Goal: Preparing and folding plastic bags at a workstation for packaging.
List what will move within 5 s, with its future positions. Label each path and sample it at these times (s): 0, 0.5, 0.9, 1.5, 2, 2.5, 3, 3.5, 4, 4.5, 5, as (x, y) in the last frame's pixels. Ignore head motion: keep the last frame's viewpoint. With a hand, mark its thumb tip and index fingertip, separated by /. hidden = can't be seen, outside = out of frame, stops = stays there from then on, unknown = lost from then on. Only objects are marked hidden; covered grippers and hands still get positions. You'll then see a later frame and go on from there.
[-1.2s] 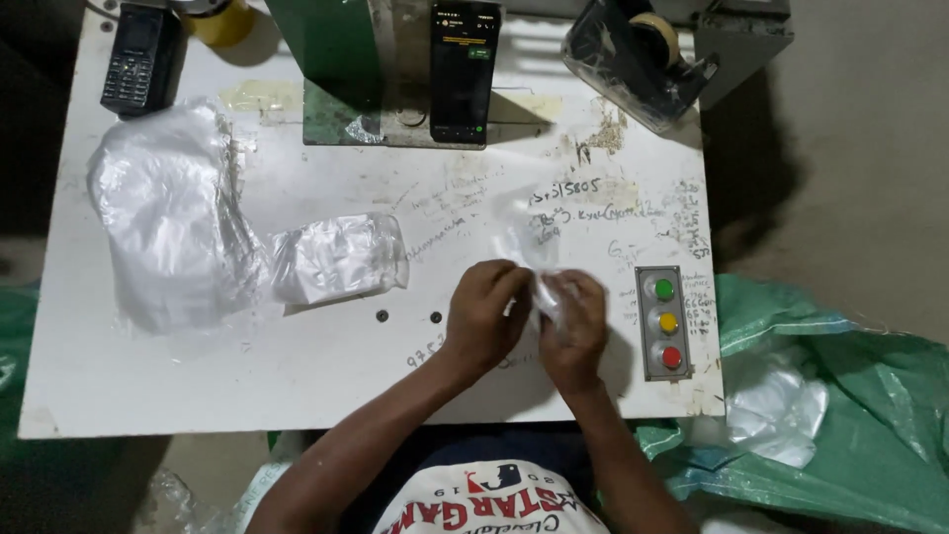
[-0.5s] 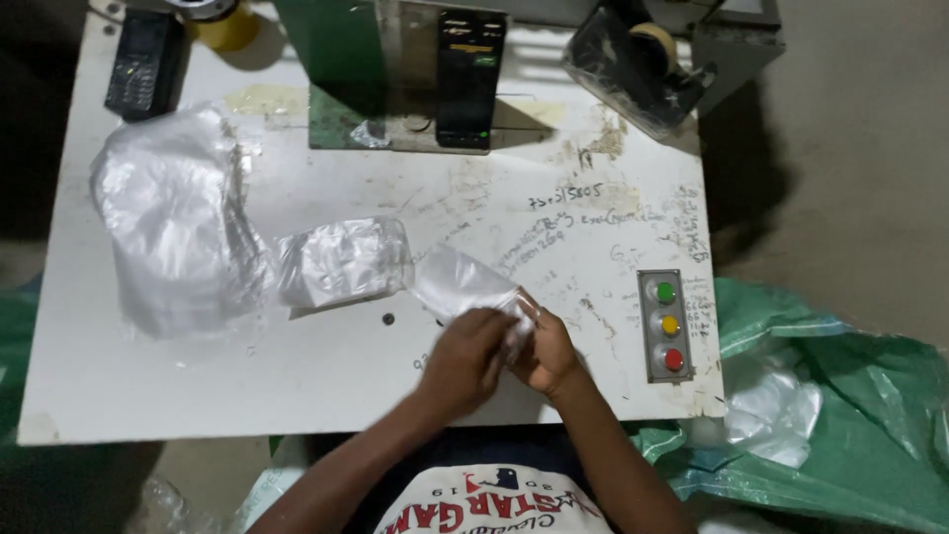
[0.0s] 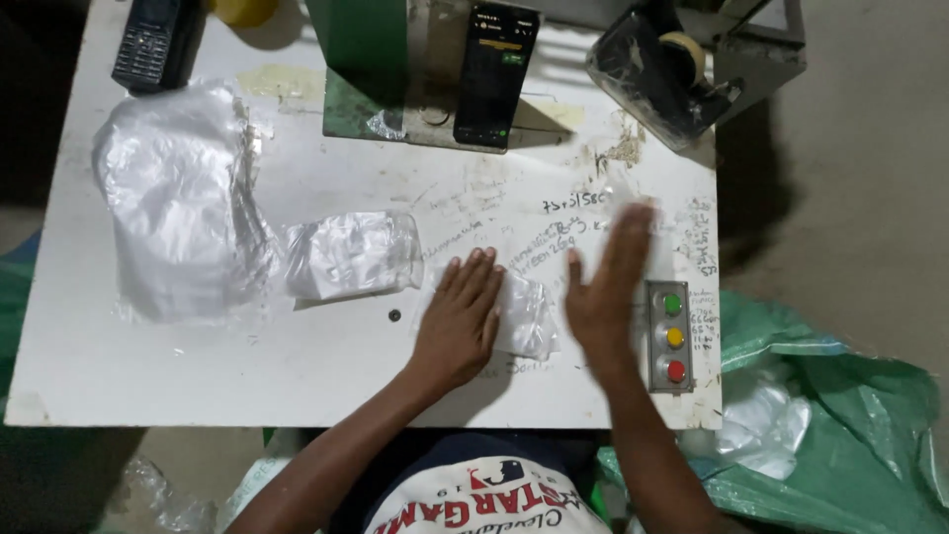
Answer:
clear packet of folded plastic bags: (492, 309) (472, 307) (504, 372) (502, 397) (499, 389) (498, 354) (514, 389) (524, 389) (481, 279) (492, 274) (504, 282)
crumpled clear plastic scrap: (630, 215) (633, 257) stops
left hand: (501, 305)/(505, 266) (524, 356)/(525, 328) (483, 316)/(487, 322) (488, 369)/(489, 353) (491, 374)/(475, 367) (474, 332)/(471, 309) (501, 350)/(497, 352) (503, 359)/(497, 355) (484, 314)/(487, 299) (510, 312)/(515, 297) (512, 306)/(490, 315)
right hand: (572, 249)/(627, 209) (544, 260)/(532, 234) (524, 392)/(524, 365) (519, 350)/(518, 354) (511, 375)/(523, 384) (530, 316)/(520, 294) (522, 352)/(522, 347) (532, 366)/(541, 369) (749, 31)/(705, 91) (736, 151)/(740, 162) (520, 289)/(526, 306)

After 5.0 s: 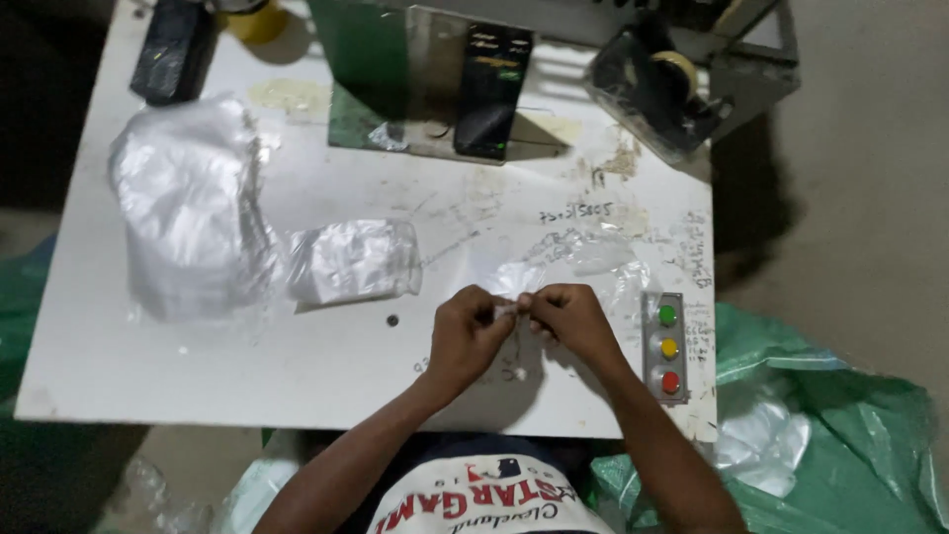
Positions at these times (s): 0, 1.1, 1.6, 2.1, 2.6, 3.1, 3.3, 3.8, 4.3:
clear packet of folded plastic bags: (353, 261) (490, 359) (486, 349) (498, 359) (495, 388) (465, 380) (429, 315) (452, 298) (476, 315)
left hand: (511, 312)/(490, 321) (465, 333)/(451, 303) (566, 378)/(528, 313) (489, 329)/(485, 303) (481, 358)/(478, 355) (455, 354)/(448, 359) (433, 335)/(426, 326) (470, 323)/(466, 316) (498, 341)/(505, 344)
right hand: (520, 296)/(525, 313) (509, 361)/(548, 317) (493, 351)/(485, 329) (510, 326)/(512, 307) (510, 355)/(516, 352) (610, 328)/(581, 305) (803, 83)/(773, 88) (742, 132)/(748, 140) (765, 145)/(793, 155)

